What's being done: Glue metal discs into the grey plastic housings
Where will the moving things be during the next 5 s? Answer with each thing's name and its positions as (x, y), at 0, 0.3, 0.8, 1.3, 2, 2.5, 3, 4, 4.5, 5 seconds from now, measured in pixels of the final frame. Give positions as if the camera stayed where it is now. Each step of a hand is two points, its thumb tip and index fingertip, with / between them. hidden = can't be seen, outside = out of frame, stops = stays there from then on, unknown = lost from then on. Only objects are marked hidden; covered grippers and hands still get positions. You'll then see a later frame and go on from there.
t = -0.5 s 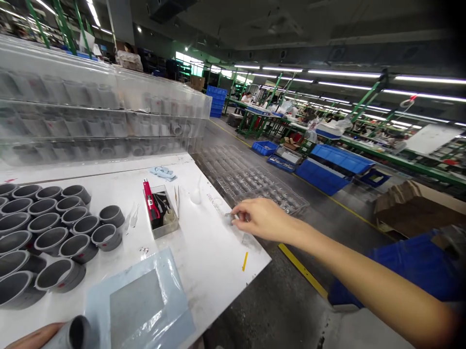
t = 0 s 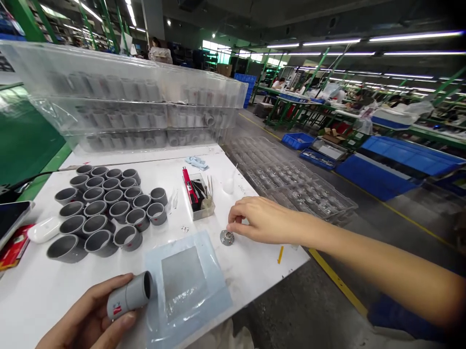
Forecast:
grey plastic housing: hidden hidden (115, 290) (115, 294) (116, 297) (115, 298) (115, 301) (150, 284) (152, 281) (152, 278)
round metal disc: (227, 237) (225, 236) (130, 275) (137, 279) (136, 285) (134, 287) (130, 292) (150, 283) (153, 281) (152, 279)
thin metal rod tool: (205, 192) (205, 192) (205, 192) (205, 192) (205, 192) (205, 192) (205, 192) (205, 192) (213, 186) (151, 263)
right hand: (228, 227)/(233, 228) (233, 238)/(226, 237) (148, 272)/(135, 263) (158, 275)/(138, 269) (155, 280)/(135, 276) (155, 282)/(134, 281) (149, 289)/(130, 286) (196, 225)/(197, 232) (215, 178)/(217, 179) (154, 263)/(141, 265)

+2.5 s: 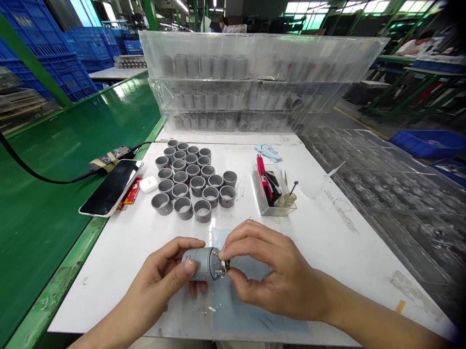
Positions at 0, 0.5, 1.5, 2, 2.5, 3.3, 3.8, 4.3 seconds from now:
grey plastic housing: (199, 264) (198, 266) (228, 266) (226, 263) (227, 260) (226, 260) (229, 266) (236, 281)
round metal disc: (218, 264) (215, 267) (228, 265) (227, 263) (227, 261) (226, 261) (228, 266) (235, 282)
thin metal rod tool: (293, 190) (293, 190) (293, 190) (320, 186) (242, 250) (322, 204) (302, 190) hidden
left hand: (196, 257)/(205, 247) (195, 258)/(205, 248) (238, 276)/(236, 235) (229, 274)/(228, 247) (232, 274)/(228, 242) (231, 273)/(225, 243) (233, 277)/(228, 250) (235, 291)/(242, 264)
right hand: (235, 268)/(222, 259) (231, 273)/(218, 262) (286, 227)/(278, 234) (331, 176)/(332, 178) (245, 252)/(236, 249) (334, 201)/(338, 201) (307, 187)/(305, 191) unknown

